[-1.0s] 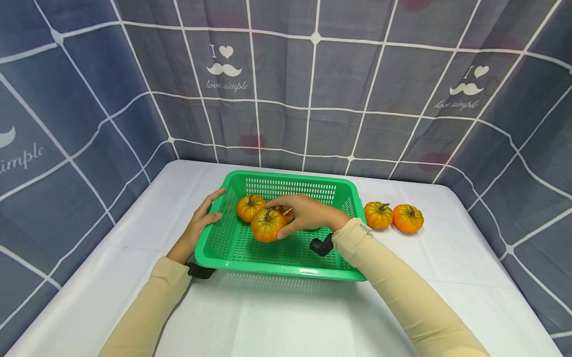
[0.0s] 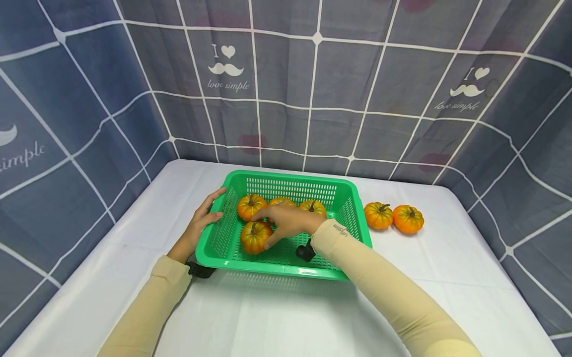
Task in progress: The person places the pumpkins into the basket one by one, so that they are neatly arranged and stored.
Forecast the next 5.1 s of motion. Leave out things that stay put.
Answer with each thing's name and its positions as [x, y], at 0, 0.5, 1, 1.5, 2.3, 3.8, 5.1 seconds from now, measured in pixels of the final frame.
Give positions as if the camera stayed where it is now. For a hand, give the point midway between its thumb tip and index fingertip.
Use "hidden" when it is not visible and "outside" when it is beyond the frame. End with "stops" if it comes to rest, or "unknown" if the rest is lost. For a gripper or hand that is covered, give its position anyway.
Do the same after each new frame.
small orange pumpkin: [256, 237] [252, 240] [246, 237] stops
right hand: [255, 236] [250, 238] [245, 235] [243, 234] [247, 227] [276, 216] [332, 200]

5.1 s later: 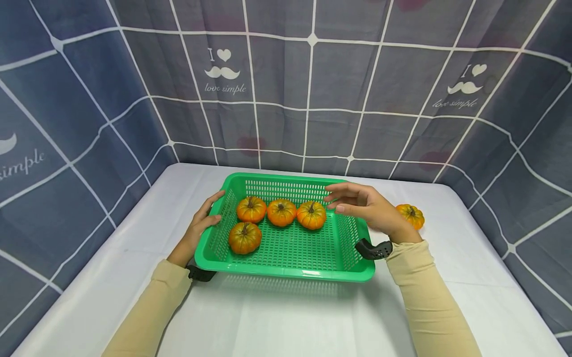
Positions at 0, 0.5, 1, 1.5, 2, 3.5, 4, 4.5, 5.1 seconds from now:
right hand: [330, 201] [349, 201] [366, 202] [378, 198] [400, 194] [421, 214] [419, 217] stops

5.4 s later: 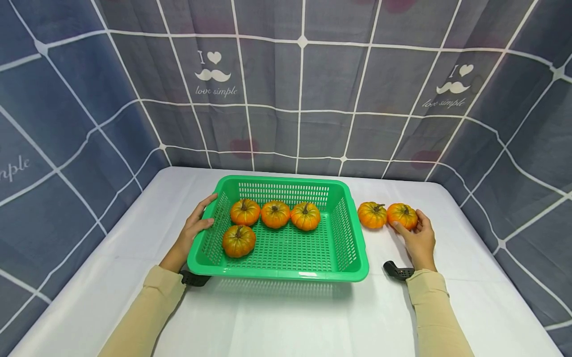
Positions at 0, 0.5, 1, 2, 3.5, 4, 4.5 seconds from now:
small orange pumpkin: [402, 217] [405, 214] [410, 209] [406, 200] [386, 194] [374, 198] [364, 201]
right hand: [410, 218] [415, 215] [417, 210] [412, 202] [392, 196] [381, 199] [370, 204]

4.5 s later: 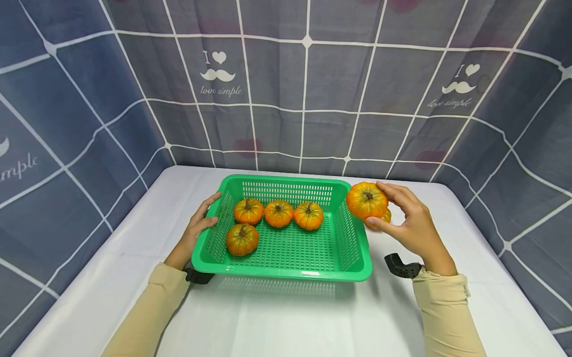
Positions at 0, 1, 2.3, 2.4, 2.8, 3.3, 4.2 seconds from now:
small orange pumpkin: [367, 201] [339, 210] [298, 225] [297, 226] [292, 231] [288, 236] [278, 240]
right hand: [374, 204] [341, 211] [300, 225] [298, 225] [291, 229] [287, 235] [278, 239]

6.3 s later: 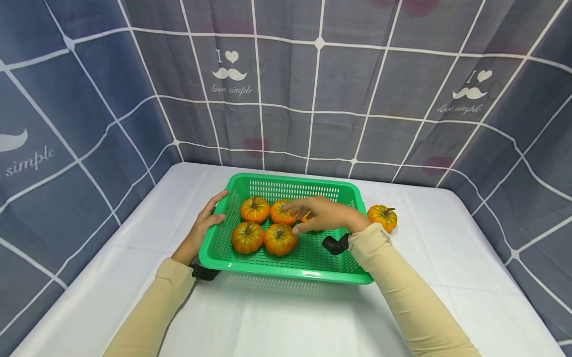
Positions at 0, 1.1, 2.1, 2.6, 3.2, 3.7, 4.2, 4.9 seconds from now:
right hand: [286, 222] [312, 206] [352, 198] [369, 198] [384, 196] [394, 198] [396, 203] [395, 210]

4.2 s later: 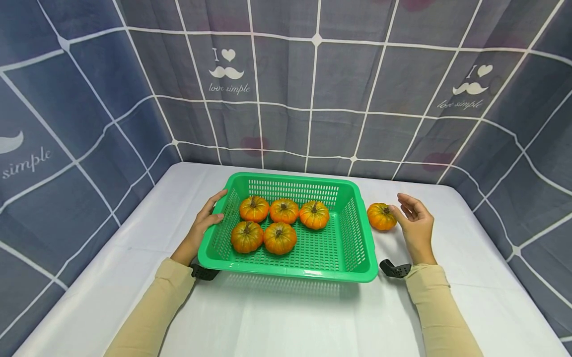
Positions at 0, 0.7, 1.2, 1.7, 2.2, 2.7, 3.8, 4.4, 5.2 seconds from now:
small orange pumpkin: [382, 217] [382, 217] [382, 217] [382, 216] [382, 217] [382, 216] [391, 205] [389, 199] [377, 200]
right hand: [396, 200] [395, 207] [390, 212] [388, 215] [389, 215] [388, 214] [397, 206] [396, 200] [383, 201]

